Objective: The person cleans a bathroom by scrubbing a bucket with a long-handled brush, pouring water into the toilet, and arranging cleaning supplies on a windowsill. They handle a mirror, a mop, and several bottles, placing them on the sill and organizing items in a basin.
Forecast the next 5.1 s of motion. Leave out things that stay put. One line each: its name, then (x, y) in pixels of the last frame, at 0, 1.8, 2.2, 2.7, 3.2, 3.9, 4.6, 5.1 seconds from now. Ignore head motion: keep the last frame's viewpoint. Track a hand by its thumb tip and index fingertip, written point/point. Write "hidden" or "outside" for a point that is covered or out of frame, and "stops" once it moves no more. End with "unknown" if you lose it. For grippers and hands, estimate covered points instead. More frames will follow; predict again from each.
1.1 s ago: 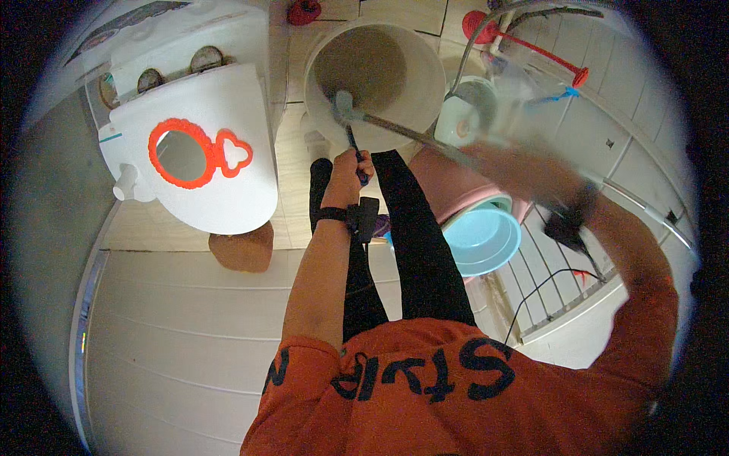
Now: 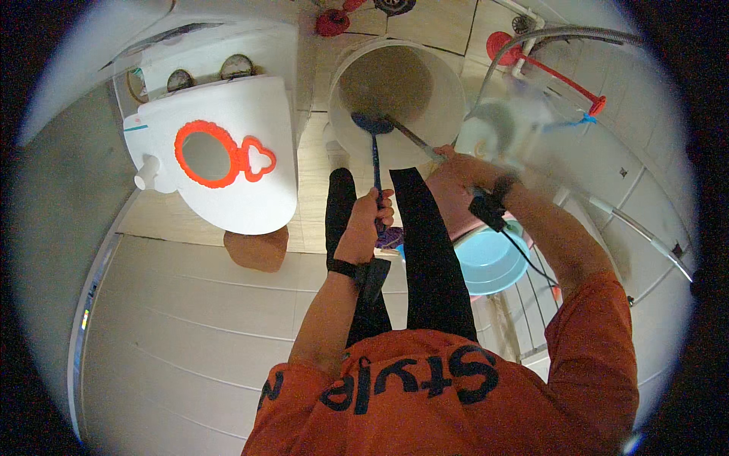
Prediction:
blue fly swatter: (375, 148) (396, 172) (404, 230) (421, 331) outside (430, 329) (379, 130) (344, 122)
long-handled scrub brush: (415, 138) (464, 197) (439, 197) (433, 207) (427, 157) (438, 183) (457, 177) (440, 200)
left hand: (377, 186)/(392, 192) (291, 316)/(306, 310) (277, 371)/(279, 348) (258, 412)/(248, 408) (248, 439)/(237, 436) (270, 399)/(277, 384) (350, 192)/(353, 180) (319, 150)/(324, 149)
right hand: (449, 175)/(440, 167) (474, 241)/(472, 216) (448, 249)/(450, 224) (435, 251)/(436, 228) (420, 209)/(422, 198) (445, 231)/(444, 209) (464, 233)/(470, 204) (489, 267)/(480, 243)

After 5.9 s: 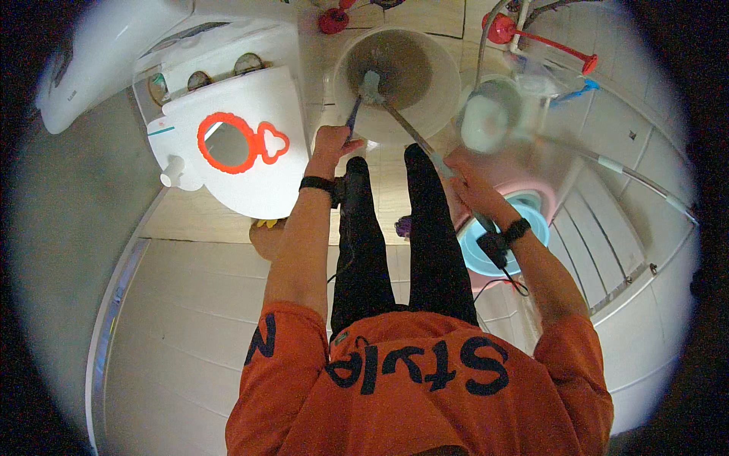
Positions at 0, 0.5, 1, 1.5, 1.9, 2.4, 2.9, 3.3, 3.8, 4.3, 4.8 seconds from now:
blue fly swatter: (357, 106) (357, 109) (357, 113) (360, 118) (365, 120) (374, 123) (373, 126) (375, 125) (375, 124) (374, 125) (373, 88)
long-handled scrub brush: (418, 139) (415, 129) (415, 126) (424, 124) (423, 122) (430, 106) (425, 122) (415, 111) (426, 116) (429, 120) (431, 109)
left hand: (349, 140)/(340, 142) (354, 154)/(351, 153) (359, 155)/(360, 157) (365, 156)/(373, 164) (369, 165)/(379, 171) (372, 170)/(385, 172) (375, 174)/(386, 176) (371, 177)/(383, 181) (376, 179)/(386, 183) (376, 175)/(390, 178) (361, 196)/(351, 190)
right hand: (454, 179)/(446, 161) (464, 169)/(456, 154) (455, 166)/(447, 155) (472, 157)/(466, 143) (487, 152)/(480, 146) (482, 139)/(472, 126) (488, 157)/(464, 148) (466, 138)/(456, 127) (482, 147)/(471, 137) (477, 153)/(463, 151) (465, 156)/(450, 140)

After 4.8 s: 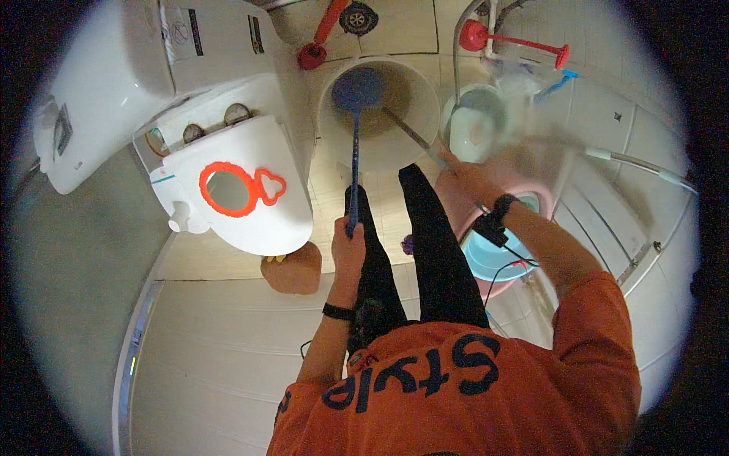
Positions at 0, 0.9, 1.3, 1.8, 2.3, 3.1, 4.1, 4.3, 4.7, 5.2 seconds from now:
blue fly swatter: (357, 121) (354, 182) (354, 155) (346, 151) (398, 175) hidden hidden hidden hidden hidden
long-handled scrub brush: (413, 133) (390, 141) stops
left hand: (359, 225)/(349, 221) (331, 266)/(319, 242) (318, 269)/(308, 261) (297, 307)/(288, 306) (302, 309)/(281, 299) outside (160, 442)/(150, 437) (163, 401)/(156, 394) (181, 368)/(175, 359) (183, 350)/(177, 338)
right hand: (454, 171)/(438, 158) (464, 198)/(459, 187) (467, 207)/(461, 196) (426, 222)/(418, 210) (404, 261)/(389, 237) unknown

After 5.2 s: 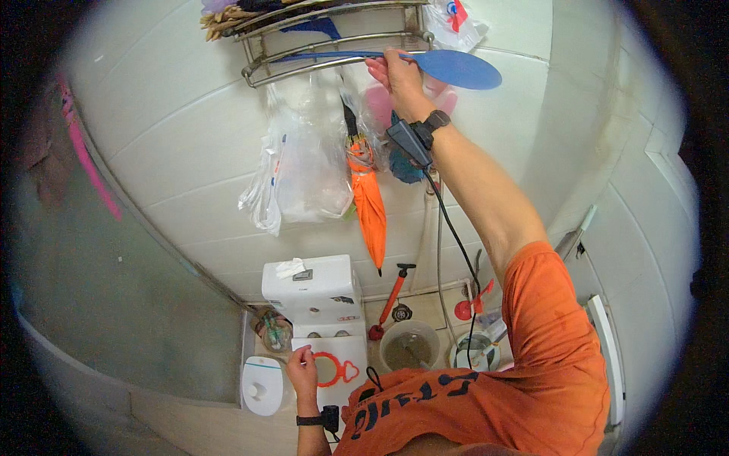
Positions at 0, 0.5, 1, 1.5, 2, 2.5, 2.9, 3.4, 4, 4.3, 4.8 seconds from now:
blue fly swatter: (404, 57) (405, 48) (408, 54) (503, 109) (531, 90) (667, 110) (675, 148) (688, 148) hidden hidden hidden
left hand: (307, 352)/(308, 347) (324, 347)/(323, 343) (325, 353)/(325, 350) (320, 239)/(303, 206) (514, 218)/(516, 205) (651, 207)/(652, 202) (642, 221)/(645, 223) (637, 209)/(635, 194) (615, 114)/(623, 89) stops
right hand: (388, 48)/(385, 54) (399, 43)/(395, 45) (403, 48)/(393, 56) (502, 106)/(491, 124) (529, 218)/(523, 204) (614, 245)/(617, 239) (614, 253)/(620, 248) (634, 236)/(639, 234) (681, 154)/(685, 157) (679, 156)/(682, 158) (674, 160)/(678, 166)

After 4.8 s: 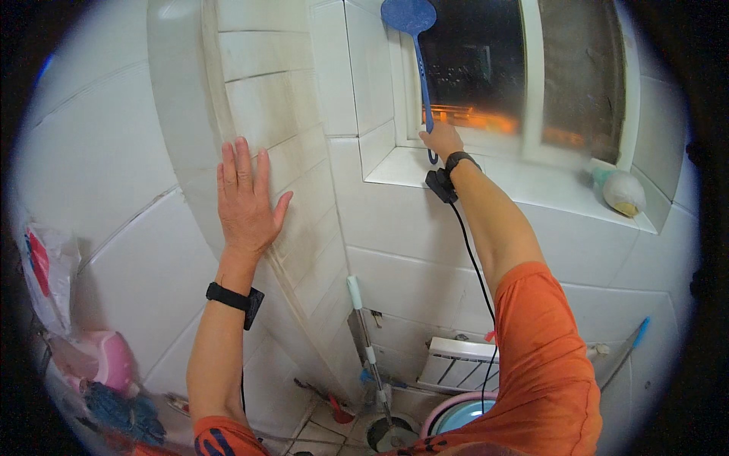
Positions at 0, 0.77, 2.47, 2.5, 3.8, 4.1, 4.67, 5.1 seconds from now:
blue fly swatter: (418, 51) (548, 254) hidden hidden hidden hidden hidden hidden
left hand: (285, 192)/(264, 150) (296, 198)/(271, 146) outside outside unknown
right hand: (422, 136)/(432, 135) (606, 373)/(677, 341) outside outside outside outside outside outside

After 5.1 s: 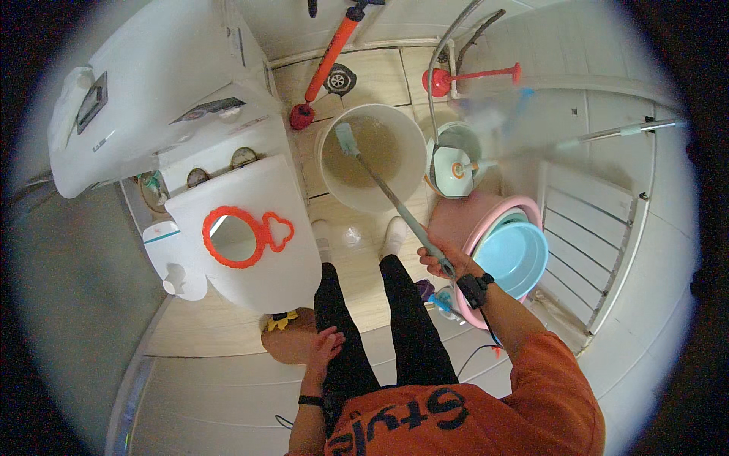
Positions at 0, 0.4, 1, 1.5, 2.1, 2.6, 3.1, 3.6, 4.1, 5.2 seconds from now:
long-handled scrub brush: (393, 198) (399, 169) (373, 165) (383, 207) (409, 169) (462, 189) (402, 195) (385, 204) (413, 218) (411, 218)
left hand: (333, 336)/(335, 329) (349, 337)/(362, 332) (338, 334)/(354, 328) (336, 331)/(353, 324) (340, 331)/(355, 325) (344, 328)/(359, 323) stops
right hand: (431, 233)/(418, 228) (436, 195)/(421, 177) (391, 182)/(390, 198) (420, 243)/(412, 223) (428, 202)/(421, 192) (492, 210)/(493, 224) (421, 210)/(423, 216) (422, 246)/(412, 226) (468, 234)/(447, 214) (462, 272)/(454, 249)

